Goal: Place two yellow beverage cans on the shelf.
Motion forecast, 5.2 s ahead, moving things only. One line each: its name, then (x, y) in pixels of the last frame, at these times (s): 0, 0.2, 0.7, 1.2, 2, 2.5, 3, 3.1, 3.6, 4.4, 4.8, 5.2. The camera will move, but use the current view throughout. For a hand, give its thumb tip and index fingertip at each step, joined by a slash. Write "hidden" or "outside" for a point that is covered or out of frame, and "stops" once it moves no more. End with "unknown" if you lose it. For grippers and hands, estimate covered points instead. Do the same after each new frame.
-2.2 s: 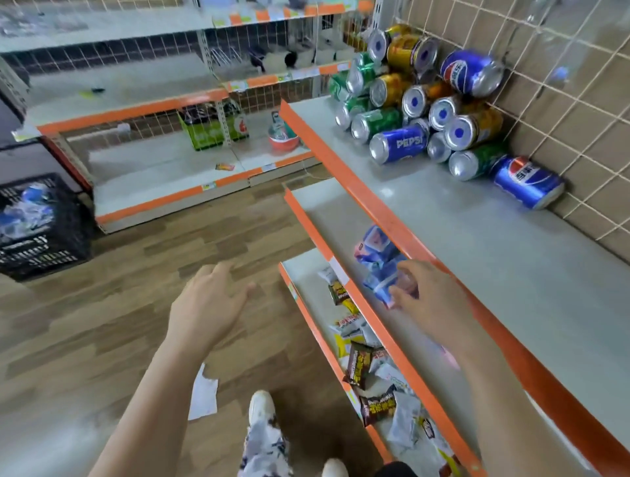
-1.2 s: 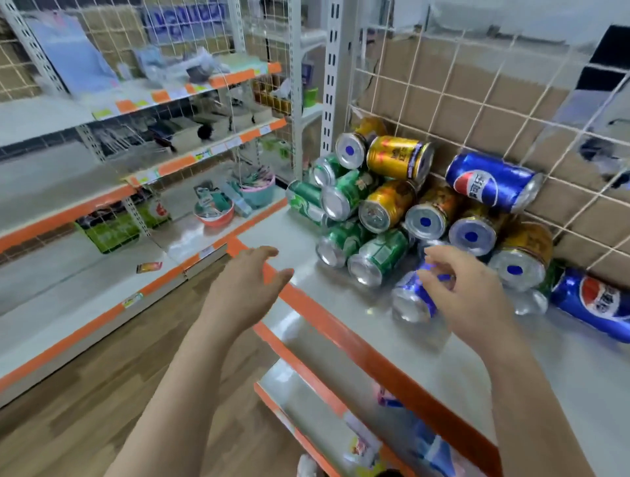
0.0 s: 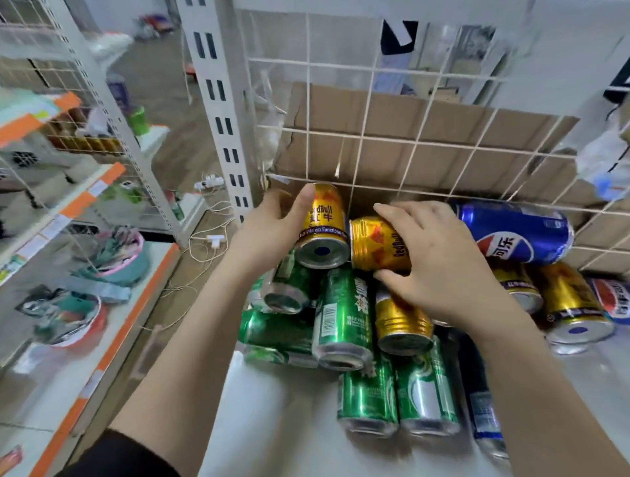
yellow Red Bull can: (323, 226) (321, 225) (320, 219) (360, 264) outside hidden hidden hidden hidden outside outside outside
yellow Red Bull can: (386, 244) (385, 244) (392, 238) (451, 282) outside hidden hidden hidden hidden hidden hidden hidden
left hand: (312, 182)/(294, 194) (339, 193)/(301, 185) (341, 202)/(295, 166) (398, 254)/(355, 204) outside unknown
right hand: (374, 273)/(377, 203) (377, 270)/(375, 206) (378, 270)/(387, 206) (419, 318)/(471, 255) outside unknown

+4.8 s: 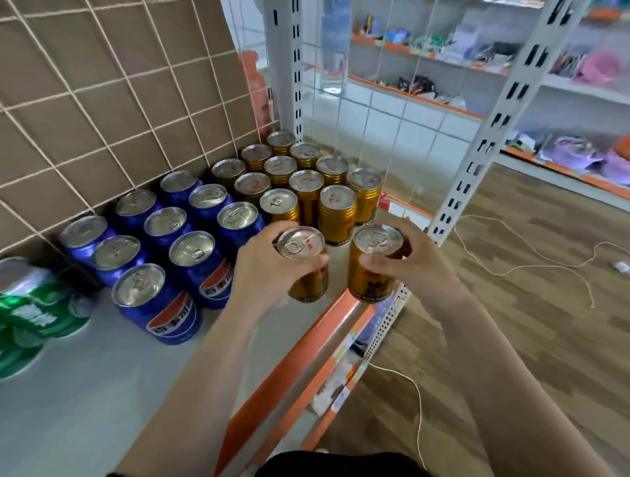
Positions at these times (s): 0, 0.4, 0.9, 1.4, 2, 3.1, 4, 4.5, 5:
yellow Red Bull can: (305, 264) (324, 229) (338, 224) (327, 228) (322, 222) (320, 224) (324, 241) hidden hidden
yellow Red Bull can: (374, 263) (379, 208) (407, 176) (328, 151) (243, 129) (230, 139) (256, 156) hidden hidden
left hand: (327, 256)/(306, 226) (336, 230)/(307, 205) (338, 226)/(295, 204) (325, 234)/(290, 202) (322, 231)/(287, 198) (324, 234)/(285, 202) (211, 431)/(128, 460) unknown
right hand: (354, 261)/(367, 228) (357, 223)/(353, 183) (377, 193)/(366, 156) (304, 152)/(294, 125) (219, 123)/(220, 108) (227, 160)/(227, 123) (252, 321)/(223, 288) outside unknown

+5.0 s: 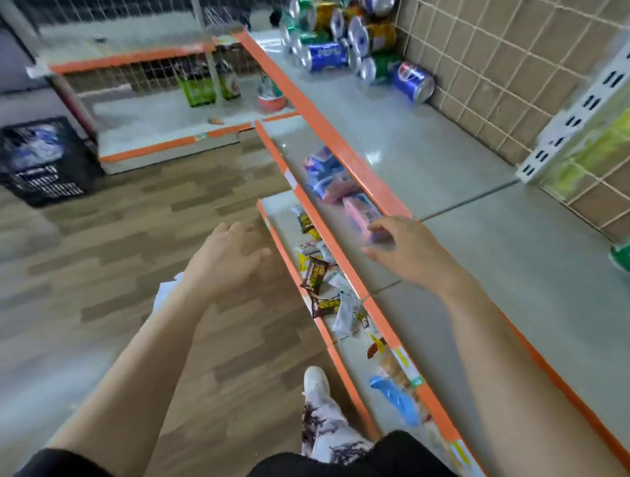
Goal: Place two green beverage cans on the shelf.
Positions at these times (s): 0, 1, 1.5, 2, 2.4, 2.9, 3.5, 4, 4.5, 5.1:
green Sprite can: hidden outside outside outside outside outside outside outside (257, 18) (226, 92)
green Sprite can: hidden (310, 7) (310, 7) (310, 7) (310, 7) (312, 4) (314, 3) outside (245, 33) (203, 123)
left hand: (270, 247)/(255, 225) (203, 100)/(199, 95) (233, 57)/(233, 55) (247, 22)/(249, 21) (278, 1)/(282, 2) outside outside outside (242, 1)/(272, 3) (210, 63)/(240, 84)
right hand: (360, 249)/(367, 228) (296, 106)/(299, 95) (302, 60)/(310, 52) (300, 27)/(305, 21) outside outside outside outside (242, 4)/(257, 13) (205, 95)/(205, 103)

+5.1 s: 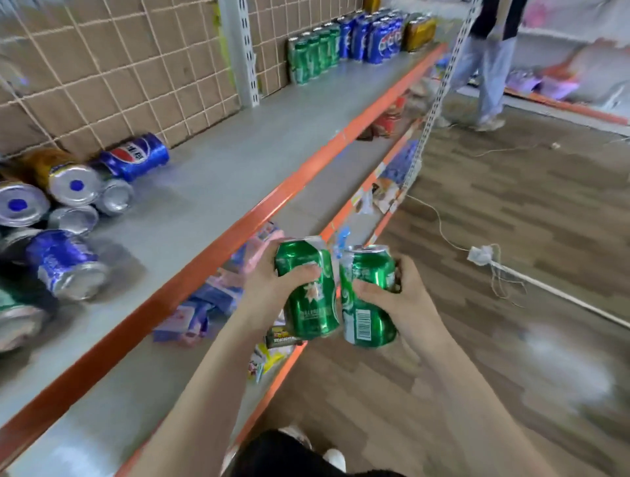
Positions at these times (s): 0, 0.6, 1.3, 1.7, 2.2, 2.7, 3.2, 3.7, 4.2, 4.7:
green Sprite can: (308, 288) (374, 174) (387, 117) (371, 90) (340, 78) (335, 63) (328, 64) (330, 61) (325, 68) (322, 68)
green Sprite can: (369, 296) (410, 199) (405, 136) (385, 117) (353, 98) (334, 88) (316, 93) (316, 93) (313, 95) (305, 92)
left hand: (322, 271)/(308, 247) (398, 140)/(385, 141) (403, 91)/(392, 82) (386, 64)/(370, 55) (355, 55)/(337, 46) (352, 41)/(333, 34) (345, 43)/(327, 36) (349, 38)/(329, 32) (345, 45)/(324, 39) (350, 60)/(328, 46)
right hand: (351, 285)/(372, 263) (410, 145)/(417, 144) (418, 89)/(420, 81) (404, 68)/(404, 56) (367, 50)/(369, 36) (359, 41)/(351, 28) (346, 44)/(337, 31) (347, 44)/(340, 31) (346, 46)/(340, 32) (359, 56)/(352, 36)

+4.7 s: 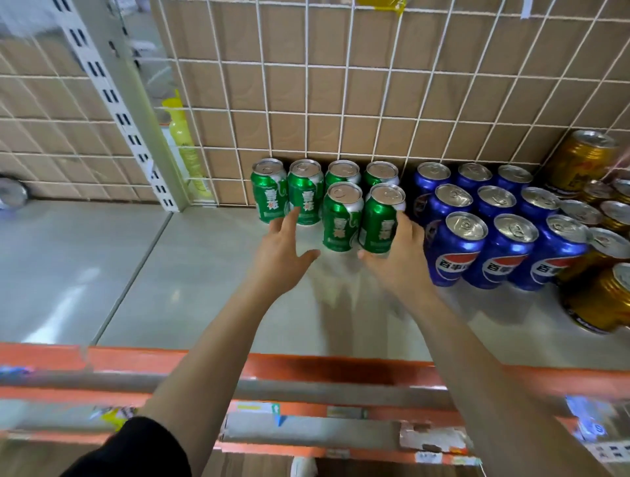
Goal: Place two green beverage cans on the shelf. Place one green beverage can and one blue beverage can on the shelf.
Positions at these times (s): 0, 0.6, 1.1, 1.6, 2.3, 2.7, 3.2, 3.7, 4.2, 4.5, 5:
left hand: (318, 246)/(295, 203) outside outside outside outside outside outside outside outside outside outside
right hand: (358, 252)/(394, 210) (159, 372)/(162, 328) outside outside outside outside outside outside outside outside outside

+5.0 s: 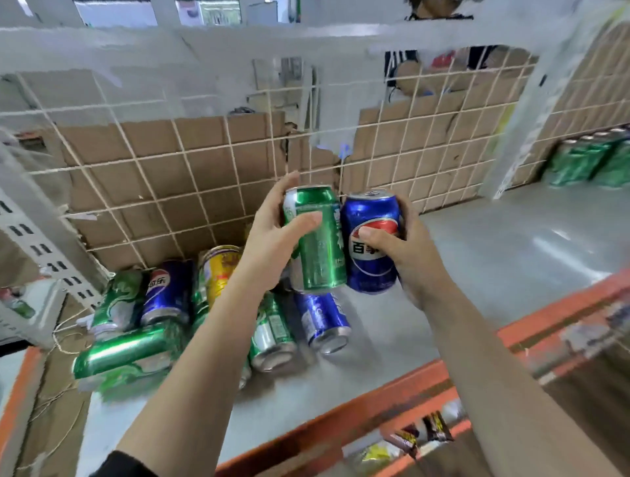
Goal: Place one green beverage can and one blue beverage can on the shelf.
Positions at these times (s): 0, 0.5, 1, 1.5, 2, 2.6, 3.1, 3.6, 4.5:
green Sprite can: (315, 238) (594, 326) outside outside outside outside outside outside outside
blue Pepsi can: (371, 241) outside outside outside outside outside outside outside outside
left hand: (318, 220)/(305, 176) outside/(622, 285) outside outside outside outside outside outside outside
right hand: (358, 238)/(367, 196) outside outside outside outside outside outside outside outside

